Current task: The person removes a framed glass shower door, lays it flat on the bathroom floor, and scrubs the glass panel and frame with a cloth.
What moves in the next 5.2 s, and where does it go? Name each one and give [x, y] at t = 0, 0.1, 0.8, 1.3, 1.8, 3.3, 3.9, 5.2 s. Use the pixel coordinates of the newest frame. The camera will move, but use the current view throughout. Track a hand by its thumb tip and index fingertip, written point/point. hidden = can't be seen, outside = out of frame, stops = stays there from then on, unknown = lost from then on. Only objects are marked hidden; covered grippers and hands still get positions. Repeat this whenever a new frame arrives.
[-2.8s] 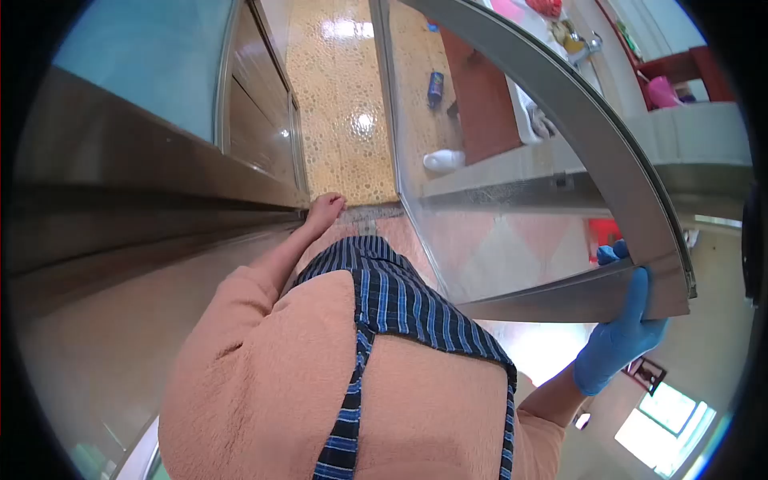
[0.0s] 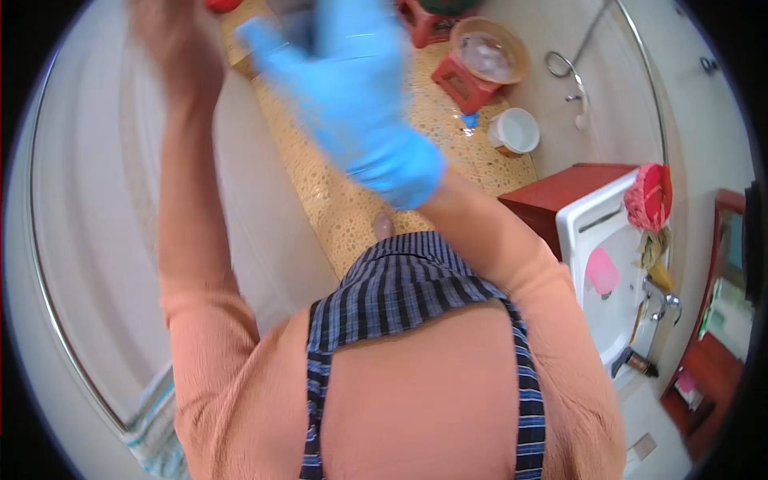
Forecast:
aluminum-framed glass door: [294, 30] [323, 43] [264, 87] [246, 129] [263, 122] [239, 184] [250, 183] [239, 120]
white plastic bucket: [514, 132] [514, 132] [514, 132] [514, 132] [508, 128] [405, 137] [400, 141] [424, 139]
right hand: [245, 40]/outside [225, 58]/outside [442, 122]/[439, 128] [500, 136]/[492, 144] [498, 137]/[496, 134] [422, 124]/[424, 122] [400, 149]/[399, 137] [440, 144]/[440, 147]

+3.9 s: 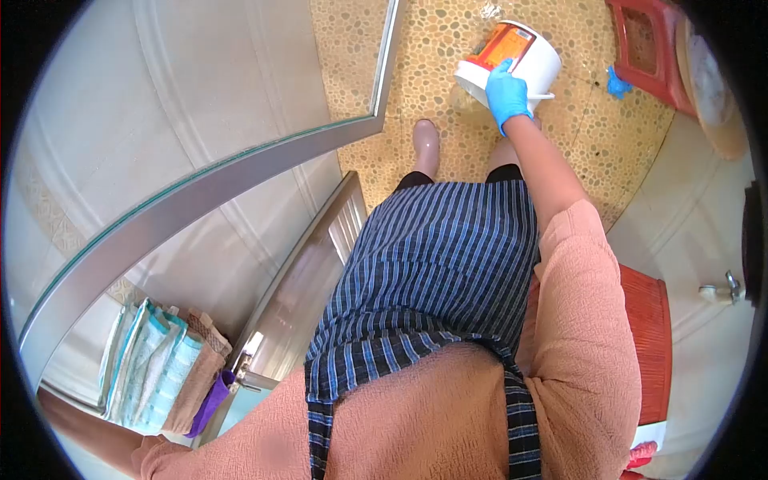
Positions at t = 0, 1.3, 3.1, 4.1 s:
aluminum-framed glass door: [216, 72] outside outside hidden
white plastic bucket: [510, 66] [553, 86] [658, 172] [658, 172]
right hand: [500, 80]/[510, 61] [562, 124]/[561, 122] [582, 163]/[575, 153] [520, 215]/[518, 200]

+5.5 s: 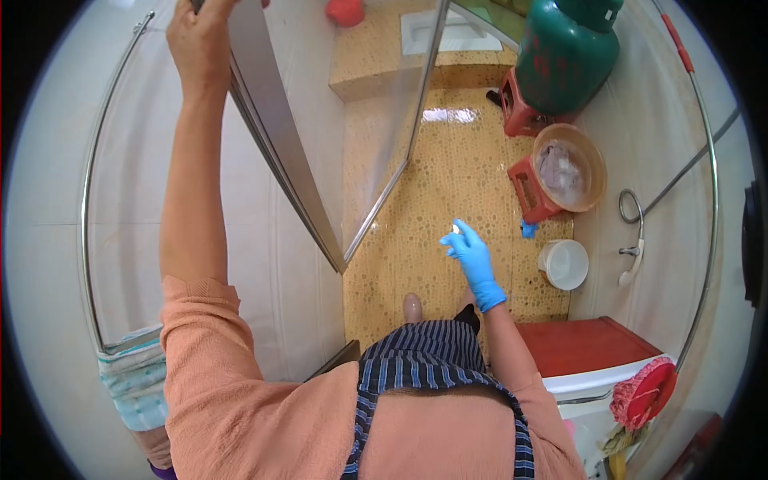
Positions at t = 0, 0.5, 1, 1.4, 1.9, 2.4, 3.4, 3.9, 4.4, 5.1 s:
aluminum-framed glass door: [342, 120] [356, 101] [355, 60] [321, 77] [245, 57] [280, 20] [340, 46] [319, 40] [313, 46] [344, 16]
left hand: outside outside [208, 8]/[202, 7] [175, 129]/[160, 103] [154, 90]/[151, 76] [170, 24]/[163, 23] [175, 4]/[174, 15] outside/[180, 7] outside/[185, 5] outside
right hand: [456, 234]/[457, 222] [419, 267]/[422, 254] [451, 248]/[451, 237] [445, 213]/[442, 200] [406, 129]/[406, 122] [426, 127]/[425, 123] [497, 146]/[496, 149] [495, 155]/[494, 155] [488, 179]/[486, 179] [507, 180]/[504, 183]

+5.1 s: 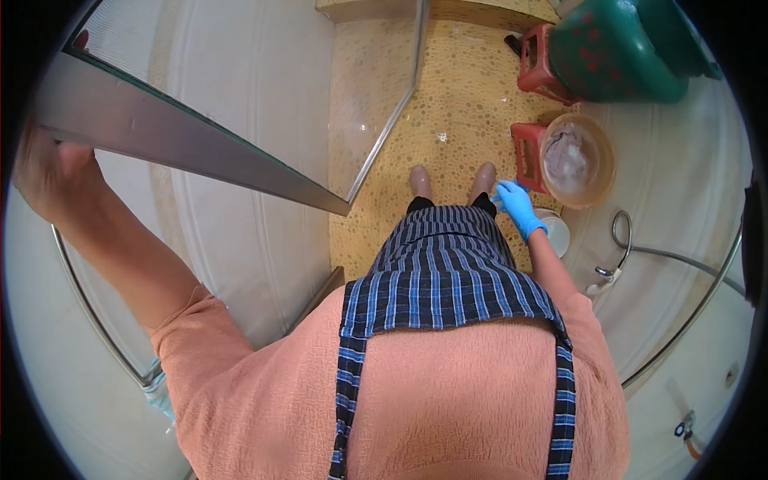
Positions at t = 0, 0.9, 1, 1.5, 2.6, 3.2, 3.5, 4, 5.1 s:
aluminum-framed glass door: [270, 72] [317, 27] [312, 27] [340, 2] [307, 137] [350, 195] [355, 195] [392, 172] [426, 115]
right hand: [498, 186]/[496, 182] [498, 191]/[495, 191] [496, 190]/[492, 190] [516, 115]/[511, 106] [650, 148]/[641, 99] [636, 182]/[634, 138] [618, 224]/[593, 179] [613, 256]/[600, 222] [478, 221]/[476, 198]

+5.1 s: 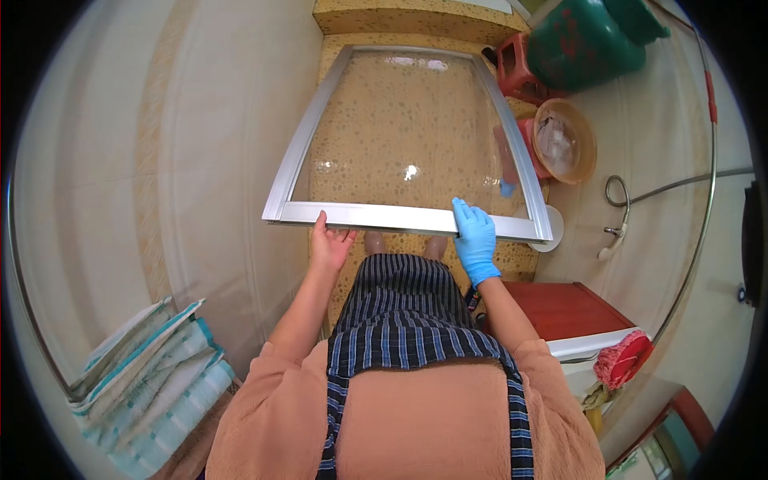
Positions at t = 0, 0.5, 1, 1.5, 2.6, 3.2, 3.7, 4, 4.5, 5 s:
aluminum-framed glass door: [406, 126] [407, 125] [401, 127] [396, 136] [383, 133] [386, 148] [387, 141] [387, 136] [391, 131] [390, 137]
left hand: [318, 213]/[332, 212] [313, 226]/[324, 229] [316, 227]/[324, 229] [317, 221]/[324, 221] [332, 224]/[338, 226] [375, 228]/[379, 231] [377, 206]/[381, 208] [366, 221]/[371, 233] [374, 229]/[384, 233] [364, 233]/[375, 236]
right hand: [465, 224]/[461, 200] [521, 206]/[536, 201] [503, 212]/[505, 216] [485, 216]/[487, 220] [455, 209]/[459, 214] [448, 205]/[451, 209] [448, 202]/[451, 206] [451, 202]/[456, 208] [462, 205]/[466, 213] [470, 192]/[476, 192]

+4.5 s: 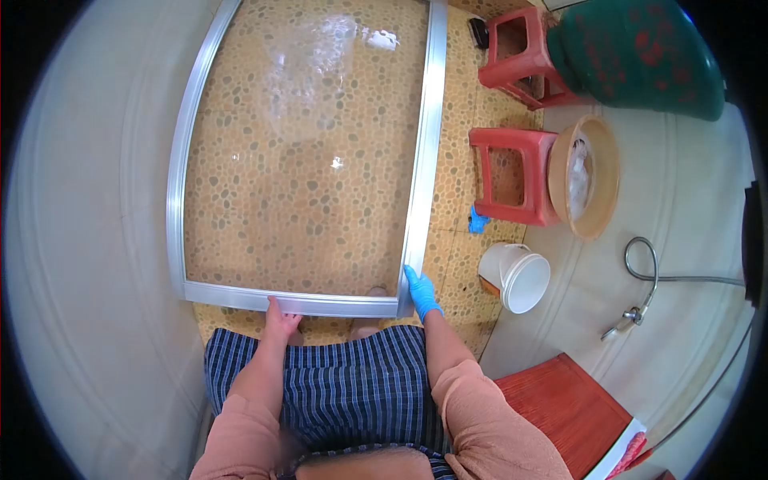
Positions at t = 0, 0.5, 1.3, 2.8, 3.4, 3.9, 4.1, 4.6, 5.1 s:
aluminum-framed glass door: [306, 134] [305, 144] [308, 139] [384, 172] stops
grayish-purple cloth: [578, 172] [578, 172] [584, 173] hidden [631, 210] [620, 208] [616, 211] [584, 220] [411, 159]
right hand: [404, 267]/[407, 273] [424, 253]/[431, 252] [592, 186]/[592, 188] unknown

